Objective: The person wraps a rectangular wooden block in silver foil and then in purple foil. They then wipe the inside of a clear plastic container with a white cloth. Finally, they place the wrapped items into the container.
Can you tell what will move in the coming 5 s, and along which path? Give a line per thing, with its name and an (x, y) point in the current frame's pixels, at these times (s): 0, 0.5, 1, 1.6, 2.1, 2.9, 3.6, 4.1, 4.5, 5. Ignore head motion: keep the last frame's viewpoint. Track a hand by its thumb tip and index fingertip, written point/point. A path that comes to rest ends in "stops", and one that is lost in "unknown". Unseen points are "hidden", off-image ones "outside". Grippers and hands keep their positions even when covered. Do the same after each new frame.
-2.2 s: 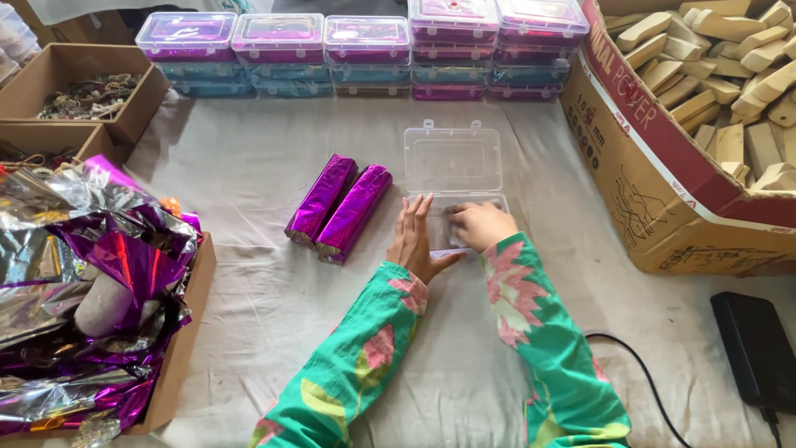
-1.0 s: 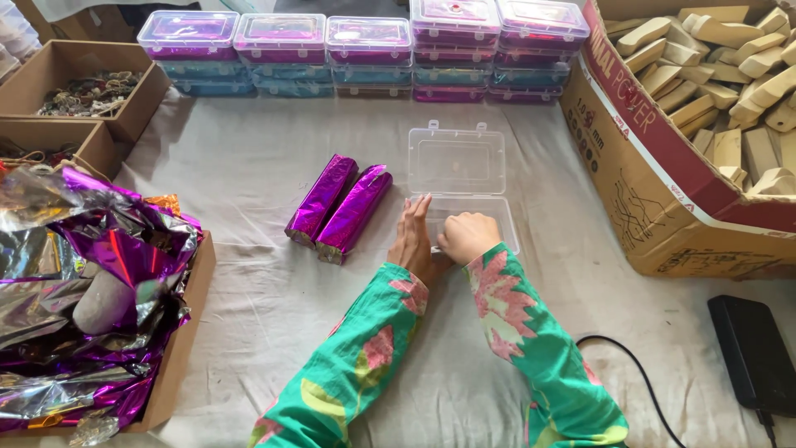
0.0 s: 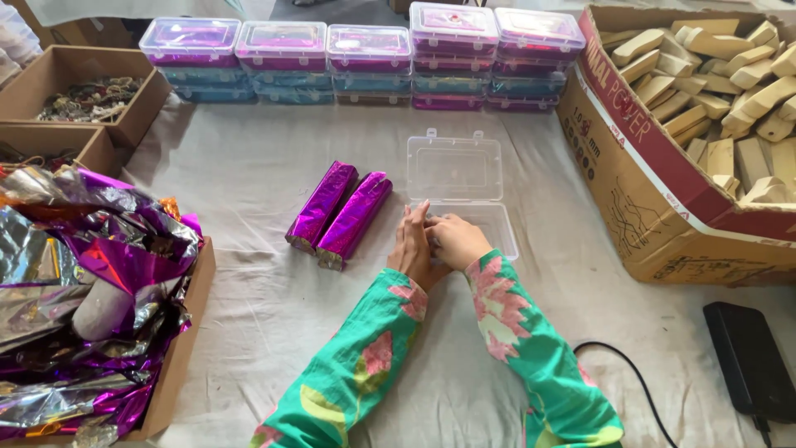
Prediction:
small crumpled white cloth: (433, 227) (434, 221) (435, 220) (438, 216) (436, 220) (454, 224) (439, 210) (440, 239) (472, 232) (466, 222)
right hand: (435, 247)/(423, 239) (431, 245)/(424, 239) (442, 239)/(430, 231) (433, 246)/(428, 239) (432, 247)/(424, 239) (454, 239)/(451, 232) (435, 245)/(424, 235) (438, 248)/(430, 238) (477, 233)/(464, 228) (467, 231)/(462, 214)

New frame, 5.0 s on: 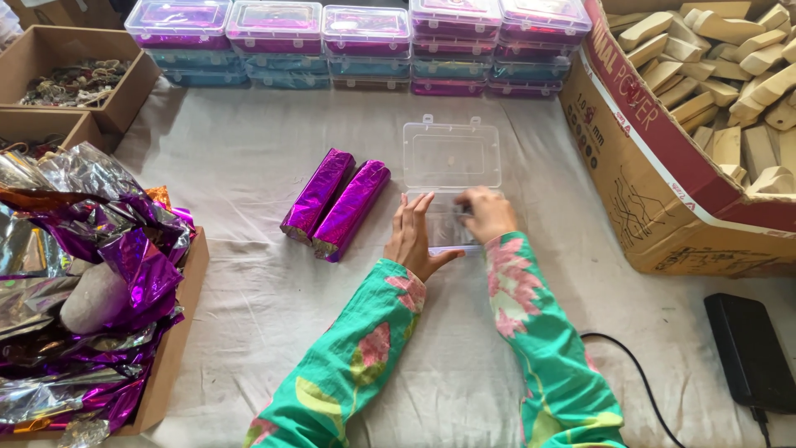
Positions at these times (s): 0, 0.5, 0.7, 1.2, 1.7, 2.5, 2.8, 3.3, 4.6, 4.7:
small crumpled white cloth: (463, 210) (457, 215) (436, 228) (433, 230) (434, 225) (452, 214) (431, 229) (436, 237) (445, 231) (437, 234)
right hand: (463, 219)/(458, 202) (458, 221)/(447, 212) (435, 225)/(424, 208) (438, 232)/(423, 227) (432, 239)/(425, 232) (460, 220)/(446, 210) (433, 226)/(419, 219) (441, 239)/(429, 240) (459, 239)/(445, 244) (444, 240)/(432, 243)

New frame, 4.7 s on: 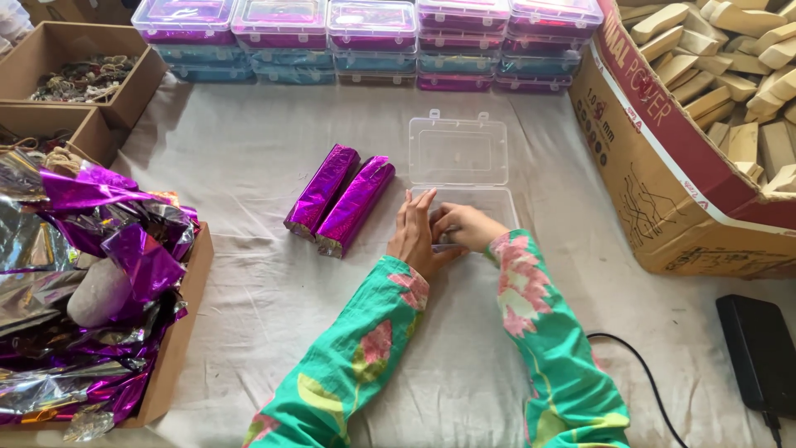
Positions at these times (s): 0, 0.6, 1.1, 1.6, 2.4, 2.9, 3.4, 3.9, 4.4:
small crumpled white cloth: (443, 231) (451, 228) (438, 223) (465, 213) (447, 213) (439, 220) (447, 208) (466, 207) (455, 213)
right hand: (450, 237)/(438, 240) (470, 236)/(454, 242) (438, 230)/(426, 220) (467, 218)/(466, 213) (452, 219)/(439, 213) (445, 238)/(433, 237) (457, 218)/(441, 209) (473, 213)/(457, 208) (459, 221)/(448, 214)

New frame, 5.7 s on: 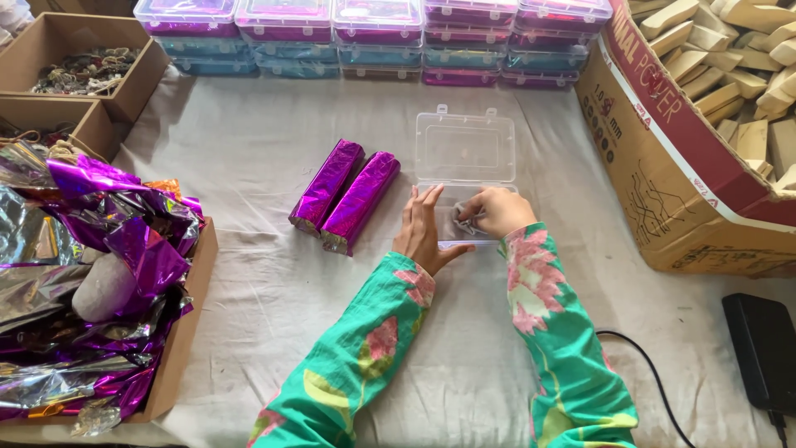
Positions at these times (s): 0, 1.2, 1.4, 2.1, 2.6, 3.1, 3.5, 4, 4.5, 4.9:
small crumpled white cloth: (466, 220) (469, 225) (460, 225) (457, 224) (456, 209) (444, 223) (464, 217) (467, 208) (455, 214) (473, 213)
right hand: (472, 225)/(462, 216) (479, 233)/(468, 235) (471, 238)/(463, 240) (465, 237)/(456, 238) (462, 210)/(449, 204) (445, 223)/(435, 216) (468, 219)/(457, 212) (469, 210)/(459, 200) (455, 219)/(447, 207) (476, 219)/(466, 207)

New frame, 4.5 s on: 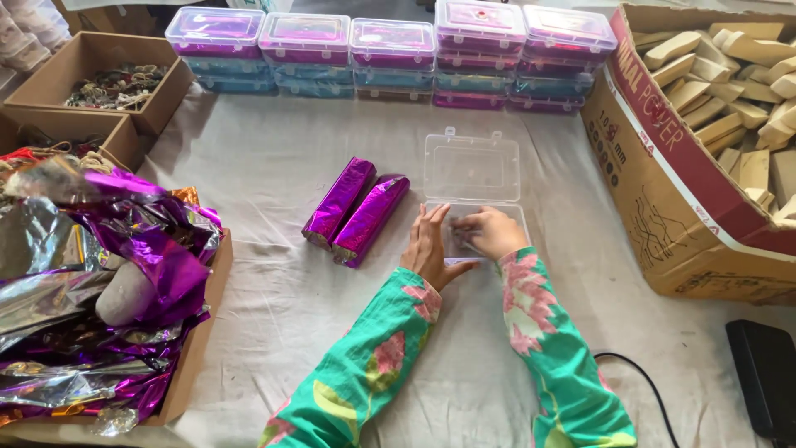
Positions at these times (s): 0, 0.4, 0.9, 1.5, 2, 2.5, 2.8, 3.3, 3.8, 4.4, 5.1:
small crumpled white cloth: (463, 231) (480, 232) (462, 235) (483, 226) (483, 230) (479, 230) (479, 229) (452, 245) (485, 237) (489, 234) (484, 228)
left hand: (477, 268)/(444, 206) (479, 268)/(444, 205) (477, 267)/(445, 206) (514, 265)/(479, 188) (542, 438)/(577, 427) outside/(562, 443) (573, 391)/(600, 365) (449, 264)/(426, 205) (457, 263)/(434, 232) (458, 265)/(435, 236) (460, 265)/(435, 208)
right hand: (462, 237)/(454, 225) (483, 237)/(474, 225) (461, 243)/(454, 233) (490, 226)/(480, 223) (487, 229)/(481, 227) (491, 230)/(480, 228) (490, 229)/(479, 228) (461, 251)/(451, 245) (495, 244)/(483, 237) (498, 235)/(486, 230) (489, 232)/(474, 220)

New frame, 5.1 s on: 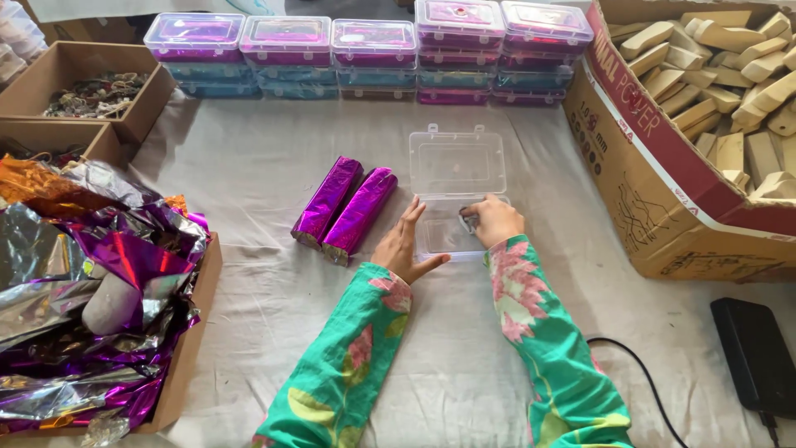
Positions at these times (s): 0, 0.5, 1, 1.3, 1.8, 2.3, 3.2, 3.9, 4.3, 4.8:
small crumpled white cloth: (470, 221) (469, 220) (435, 240) (433, 238) (477, 223) (462, 228) (452, 220) (458, 245) (489, 195) hidden
right hand: (475, 225)/(460, 214) (474, 224)/(459, 213) (445, 242)/(433, 238) (439, 246)/(429, 242) (484, 226)/(469, 214) (465, 238)/(451, 228) (464, 222)/(442, 214) (462, 252)/(457, 247) (497, 208)/(492, 191) (488, 197)/(490, 179)

